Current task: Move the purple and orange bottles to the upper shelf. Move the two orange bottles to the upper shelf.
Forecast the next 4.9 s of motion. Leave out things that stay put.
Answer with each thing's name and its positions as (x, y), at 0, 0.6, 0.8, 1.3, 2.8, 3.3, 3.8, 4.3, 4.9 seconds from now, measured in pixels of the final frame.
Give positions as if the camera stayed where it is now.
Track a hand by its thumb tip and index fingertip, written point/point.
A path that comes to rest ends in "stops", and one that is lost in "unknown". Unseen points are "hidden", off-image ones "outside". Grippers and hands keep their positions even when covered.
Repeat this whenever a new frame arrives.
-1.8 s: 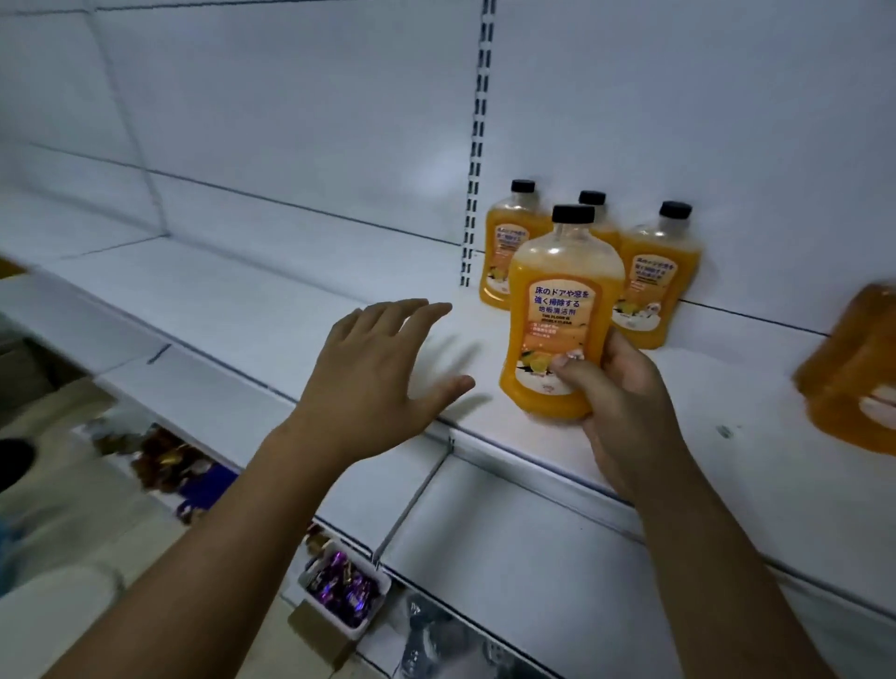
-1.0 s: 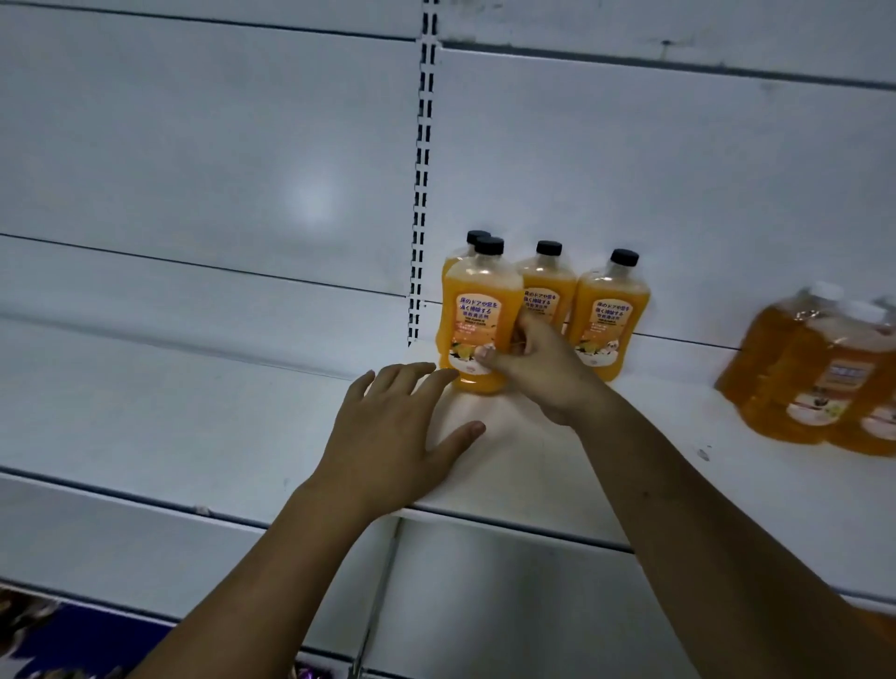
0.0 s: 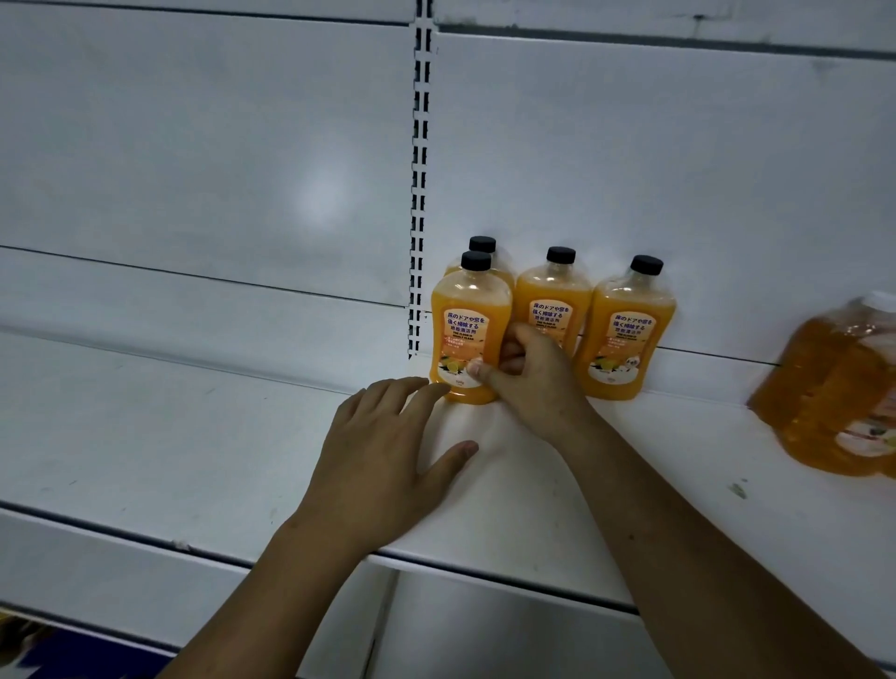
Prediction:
left hand: (475, 440)/(447, 388) (487, 461)/(463, 402) (562, 518)/(530, 443) outside outside outside outside outside outside
right hand: (467, 362)/(486, 336) (531, 461)/(559, 409) (616, 550)/(643, 470) outside outside outside outside outside outside

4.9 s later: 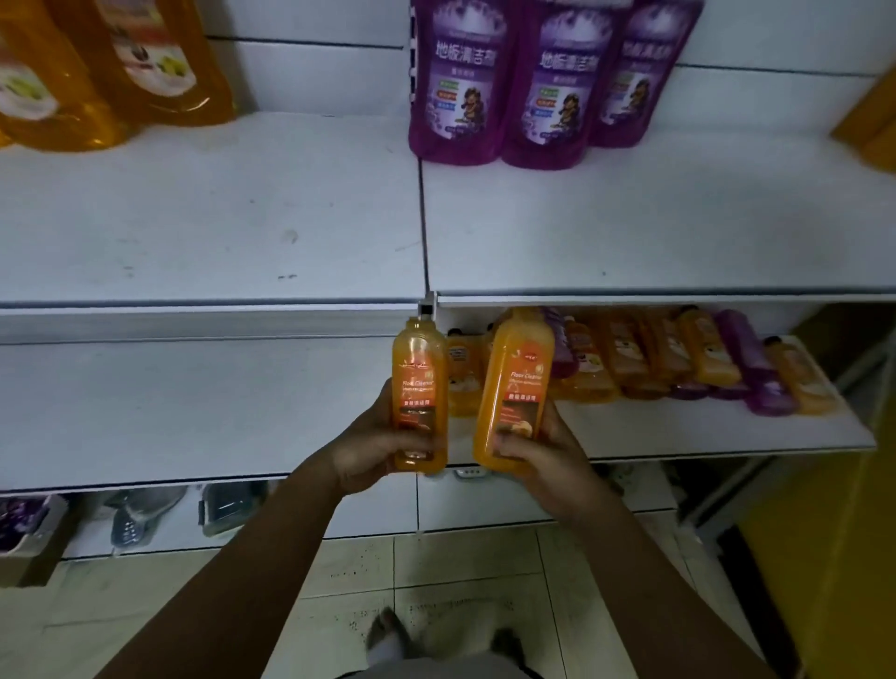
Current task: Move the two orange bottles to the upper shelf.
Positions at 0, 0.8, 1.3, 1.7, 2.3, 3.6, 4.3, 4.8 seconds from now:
tall slim orange floor cleaner bottle: (419, 392) (824, 463) outside outside outside outside outside outside
tall slim orange floor cleaner bottle: (515, 388) outside outside outside outside outside outside outside
left hand: (443, 443)/(429, 384) outside/(890, 469) outside outside outside outside outside outside
right hand: (483, 441)/(503, 387) outside outside outside outside outside outside outside

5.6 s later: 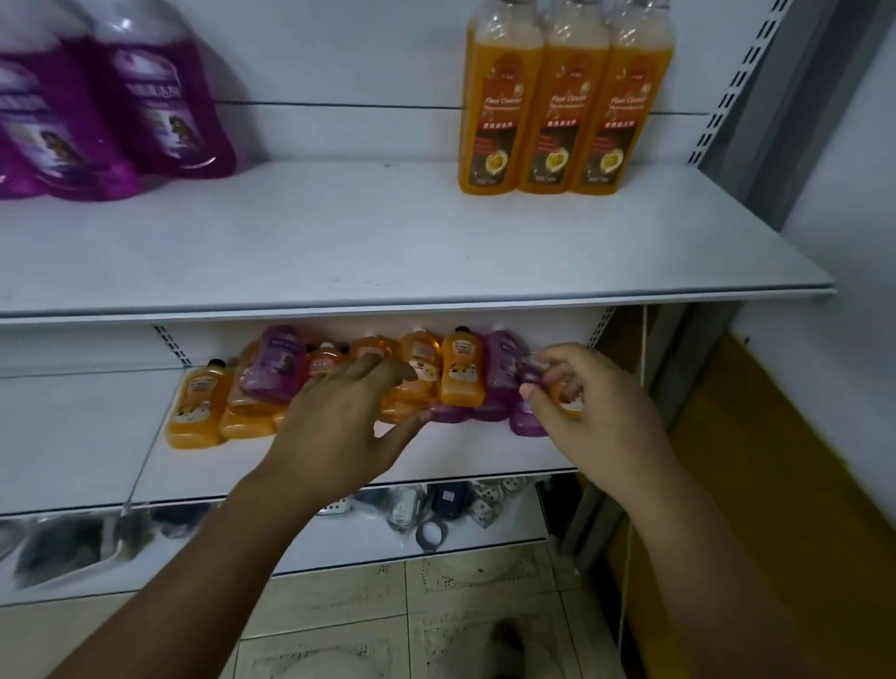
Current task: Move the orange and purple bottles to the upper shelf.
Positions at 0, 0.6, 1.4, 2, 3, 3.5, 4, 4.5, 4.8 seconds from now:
orange bottle with white cap: (419, 364) (419, 364) (431, 365) (416, 396) outside outside outside outside outside
purple bottle with white cap: (501, 367) (501, 367) (501, 369) (504, 391) (203, 360) (111, 87) (143, 87) (163, 111) (167, 113)
left hand: (429, 414)/(411, 378) (427, 387)/(411, 369) (432, 376)/(416, 365) (417, 445)/(410, 416) outside outside outside outside outside
right hand: (523, 389)/(533, 358) (504, 369)/(512, 359) (498, 374)/(509, 377) (498, 441)/(489, 411) (181, 446)/(202, 356) (67, 154)/(109, 78) (112, 130)/(156, 53) (138, 154)/(168, 46) (137, 156)/(173, 50)

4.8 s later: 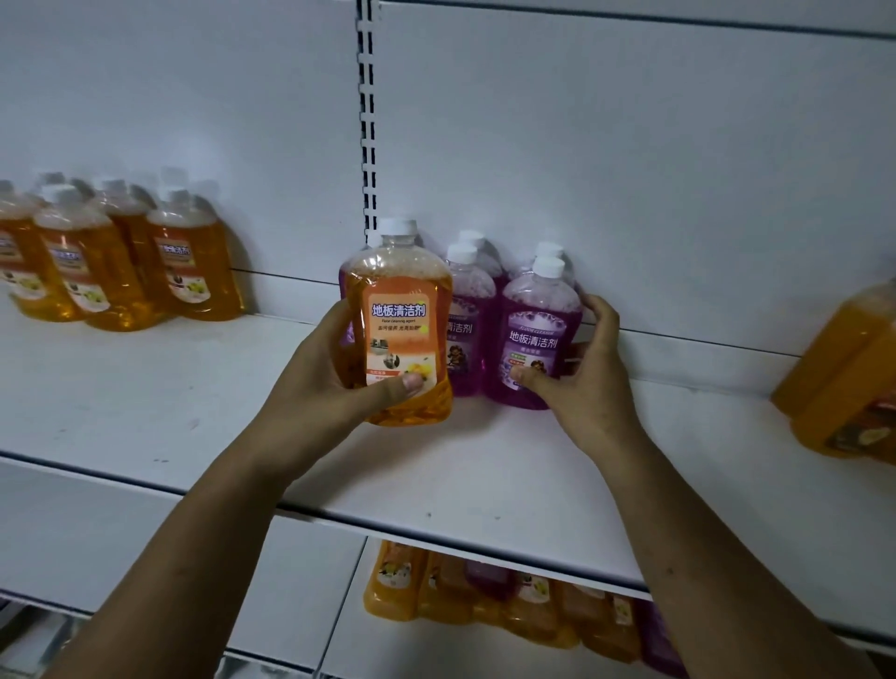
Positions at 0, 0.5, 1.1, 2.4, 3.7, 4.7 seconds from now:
orange bottle with white cap: (399, 325) (384, 333) (123, 463) outside (194, 276) (184, 289)
left hand: (417, 380)/(399, 306) (408, 395)/(380, 319) (168, 567)/(81, 453) outside (139, 270)/(165, 190) (23, 510)/(107, 397)
right hand: (512, 372)/(574, 297) (525, 346)/(564, 292) (293, 547)/(287, 442) outside/(40, 343) (99, 366)/(157, 319) (28, 531)/(182, 412)

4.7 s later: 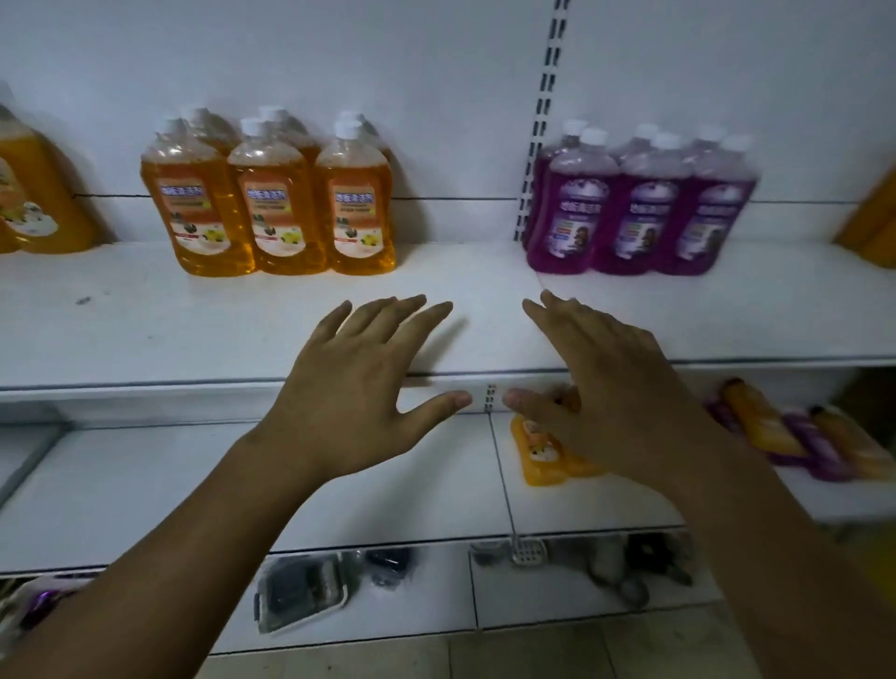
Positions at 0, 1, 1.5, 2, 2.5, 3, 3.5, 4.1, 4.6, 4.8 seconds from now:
wide orange bottle with black cap: (539, 448) (539, 448) (539, 448) (540, 446) (545, 442) (569, 477) (644, 496) (612, 260) (535, 229) (533, 233)
purple bottle with white cap: (637, 410) (637, 410) (637, 410) (618, 414) (625, 427) (636, 470) (703, 443) (601, 226) (552, 231) (549, 233)
left hand: (465, 388)/(443, 301) (630, 482)/(586, 433) (572, 462)/(528, 449) (547, 450)/(529, 469) (550, 445)/(539, 450) (602, 503)/(568, 468) (695, 547)/(639, 487) (665, 303)/(600, 234) (570, 261)/(525, 203) (566, 265)/(525, 210)
right hand: (512, 390)/(525, 297) (714, 468)/(714, 423) (644, 419)/(648, 411) (609, 423)/(617, 407) (635, 431)/(622, 424) (662, 499)/(646, 457) (803, 520)/(765, 448) (664, 269)/(669, 225) (582, 257)/(596, 221) (583, 255)/(599, 214)

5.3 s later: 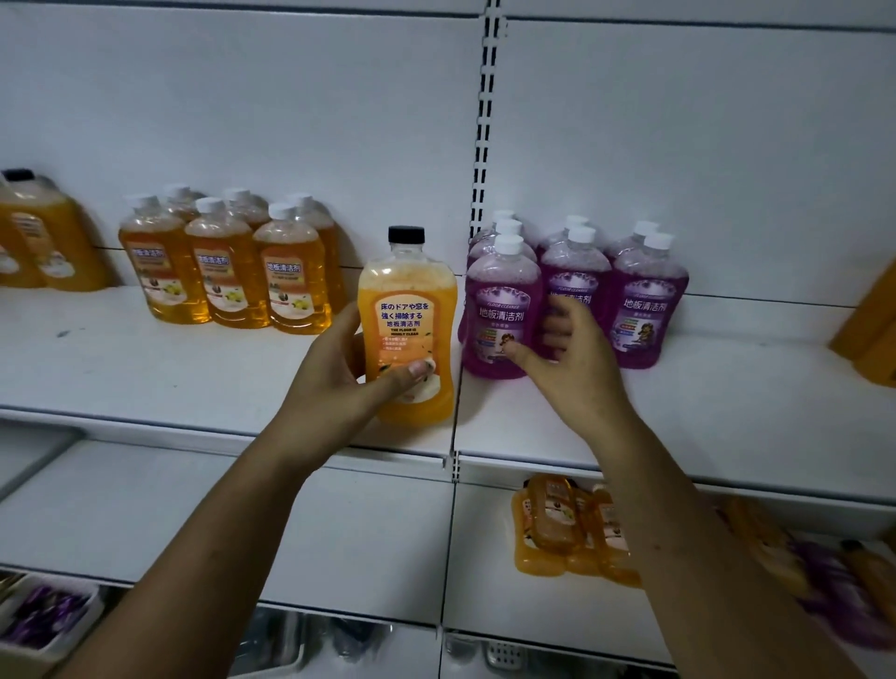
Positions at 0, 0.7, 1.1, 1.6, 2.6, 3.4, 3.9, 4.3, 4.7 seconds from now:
wide orange bottle with black cap: (407, 329) (212, 509) outside outside outside outside outside outside outside
left hand: (423, 363)/(402, 304) (248, 553)/(202, 473) outside outside outside outside outside outside outside
right hand: (506, 344)/(542, 298) (382, 456)/(381, 399) outside/(13, 437) outside outside outside stops

